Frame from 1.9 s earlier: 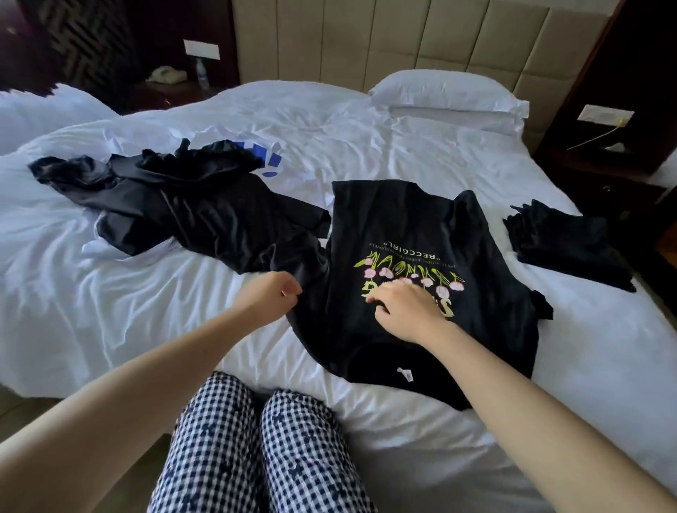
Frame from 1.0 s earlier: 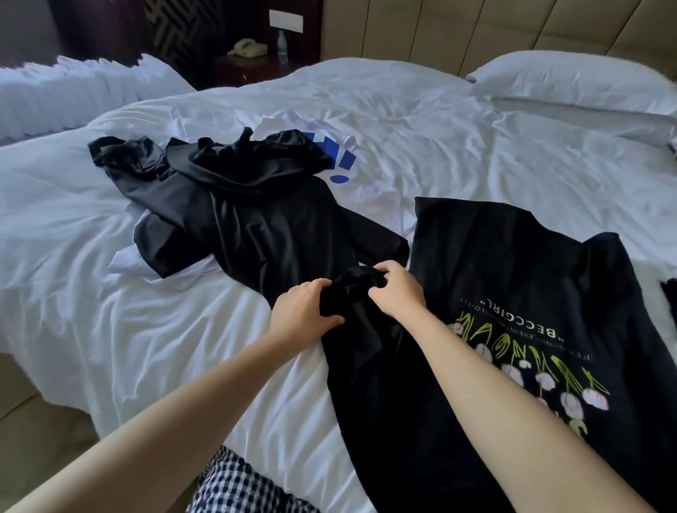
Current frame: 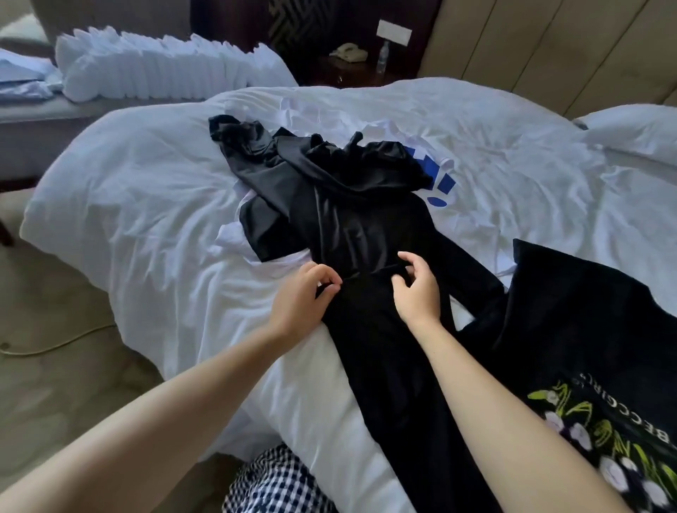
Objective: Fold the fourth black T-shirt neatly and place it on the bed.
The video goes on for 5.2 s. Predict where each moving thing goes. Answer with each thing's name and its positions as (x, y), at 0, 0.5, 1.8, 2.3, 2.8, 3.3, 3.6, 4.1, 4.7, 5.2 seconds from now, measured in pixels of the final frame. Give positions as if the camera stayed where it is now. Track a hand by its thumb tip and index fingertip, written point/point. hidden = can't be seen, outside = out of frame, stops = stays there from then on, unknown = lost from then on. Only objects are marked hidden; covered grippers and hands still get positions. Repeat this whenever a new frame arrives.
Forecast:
black T-shirt with flower print: (540, 386) (544, 393) outside outside outside outside outside outside outside outside
left hand: (335, 286)/(339, 285) (345, 296)/(346, 290) outside outside outside outside outside outside outside outside
right hand: (398, 275)/(398, 252) (389, 289)/(390, 290) outside outside outside outside outside outside outside outside

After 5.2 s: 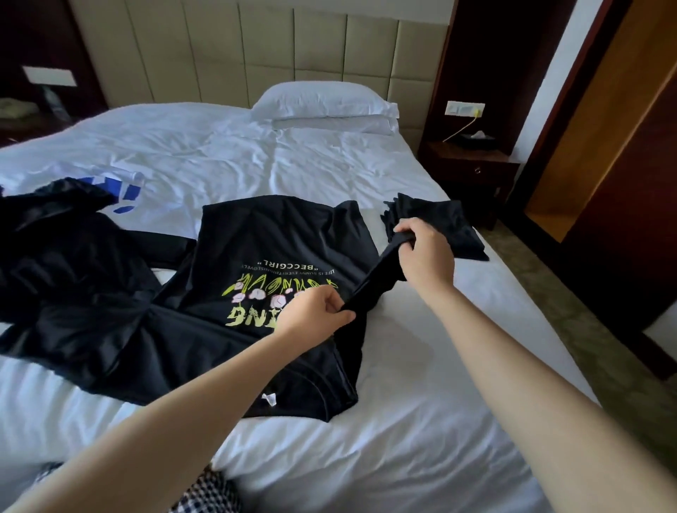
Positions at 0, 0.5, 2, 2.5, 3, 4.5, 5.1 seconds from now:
black T-shirt with flower print: (264, 296) (218, 304) (193, 312) (195, 315) (189, 355) (247, 323) (236, 285)
left hand: (353, 312)/(337, 310) (169, 325)/(153, 344) (145, 402)/(159, 373) (140, 384)/(158, 371) (124, 463)/(135, 453) (268, 279)/(269, 266) (206, 228)/(206, 233)
right hand: (412, 244)/(396, 230) (148, 245)/(126, 241) (195, 379)/(200, 361) (239, 387)/(231, 383) (245, 453)/(232, 453) (314, 265)/(307, 260) (256, 180)/(252, 183)

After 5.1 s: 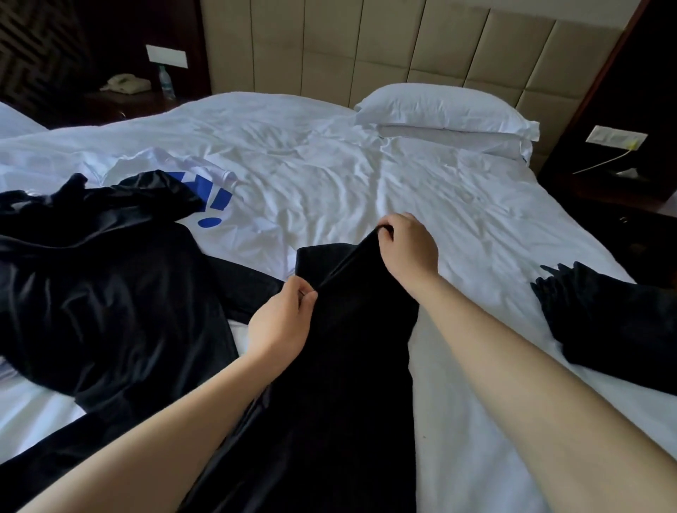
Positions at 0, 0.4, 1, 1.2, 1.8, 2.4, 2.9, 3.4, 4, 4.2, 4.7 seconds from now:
black T-shirt with flower print: (338, 386) (324, 371) (329, 415) (313, 483) (313, 483) (303, 499) outside (320, 500) (312, 490) stops
left hand: (310, 288)/(308, 295) (275, 305)/(277, 305) (277, 340)/(282, 320) (203, 395)/(223, 372) outside/(40, 460) (42, 474)/(22, 501) (148, 485)/outside outside outside outside outside
right hand: (389, 225)/(379, 226) (320, 246)/(317, 250) (308, 310)/(297, 300) (265, 377)/(254, 361) outside/(134, 512) outside/(145, 510) outside outside outside/(319, 486) outside/(316, 489) outside

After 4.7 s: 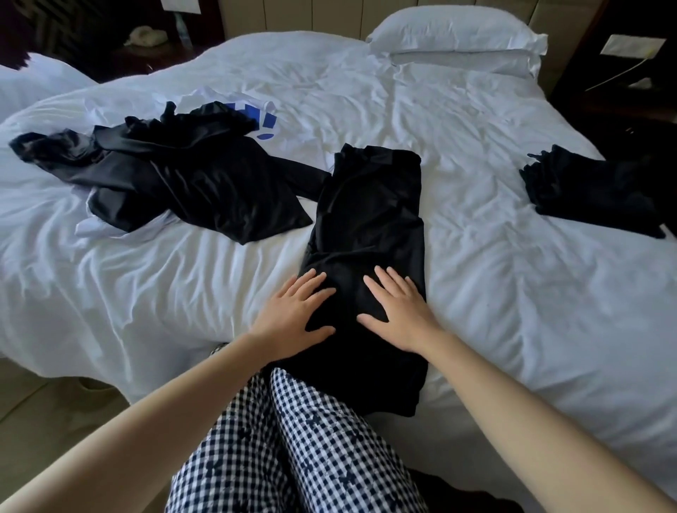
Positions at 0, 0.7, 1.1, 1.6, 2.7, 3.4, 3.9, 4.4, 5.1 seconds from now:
black T-shirt with flower print: (358, 275) (358, 275) (363, 269) (371, 276) (371, 236) (375, 232) (374, 239) (393, 191) (465, 117)
left hand: (338, 329)/(336, 285) (305, 394)/(326, 338) (309, 374)/(325, 336) (318, 321)/(316, 325) (347, 218)/(332, 197) (311, 278)/(320, 250) (323, 310)/(334, 279) (333, 168)/(329, 149) outside
right hand: (359, 313)/(366, 274) (420, 391)/(372, 348) (391, 344)/(389, 337) (418, 305)/(430, 340) (408, 220)/(420, 231) (416, 288)/(414, 259) (422, 317)/(399, 291) (465, 171)/(463, 165) outside

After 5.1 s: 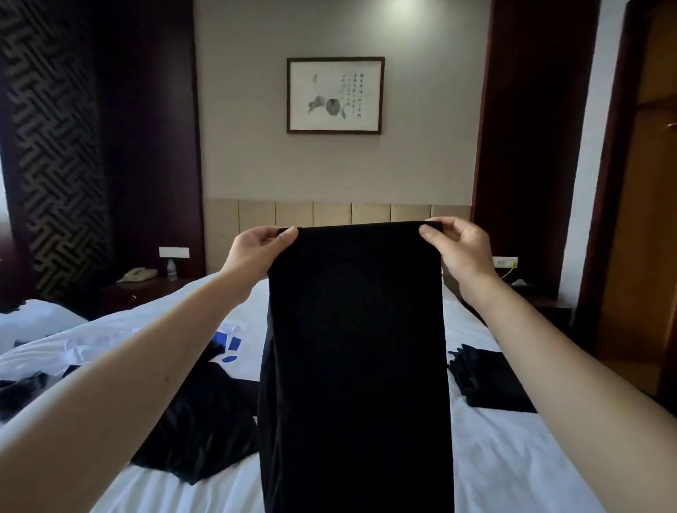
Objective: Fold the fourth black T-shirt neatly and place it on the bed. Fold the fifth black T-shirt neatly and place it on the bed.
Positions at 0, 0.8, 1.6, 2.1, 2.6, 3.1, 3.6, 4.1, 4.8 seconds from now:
black T-shirt with flower print: (358, 365) (354, 314) (352, 479) (346, 505) (352, 491) (372, 469) (510, 432) (548, 450) (545, 445)
left hand: (296, 228)/(296, 237) (293, 249)/(295, 254) (299, 404)/(298, 412) (300, 429)/(297, 437) (299, 442)/(287, 432) (321, 453)/(328, 417) (459, 415)/(458, 383) (498, 442)/(492, 413) (516, 473)/(501, 447)
right hand: (420, 229)/(425, 223) (413, 254)/(415, 250) (391, 401)/(390, 398) (386, 427)/(388, 416) (392, 452)/(403, 425) (419, 456)/(405, 420) (569, 427)/(556, 393) (602, 456)/(586, 429) (581, 466)/(575, 449)

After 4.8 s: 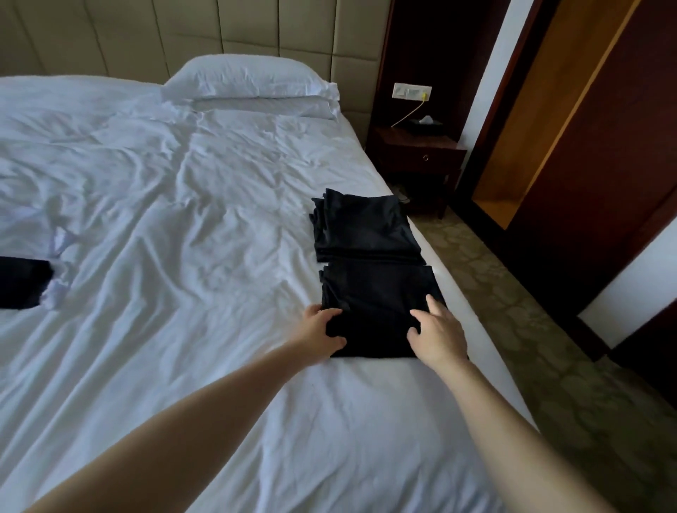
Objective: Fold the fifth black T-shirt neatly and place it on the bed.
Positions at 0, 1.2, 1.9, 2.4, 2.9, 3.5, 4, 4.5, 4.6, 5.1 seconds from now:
black T-shirt with flower print: (379, 309) (194, 340) stops
left hand: (342, 339)/(337, 311) outside outside outside outside outside outside outside outside outside
right hand: (411, 324)/(413, 305) outside outside outside outside outside outside outside outside outside

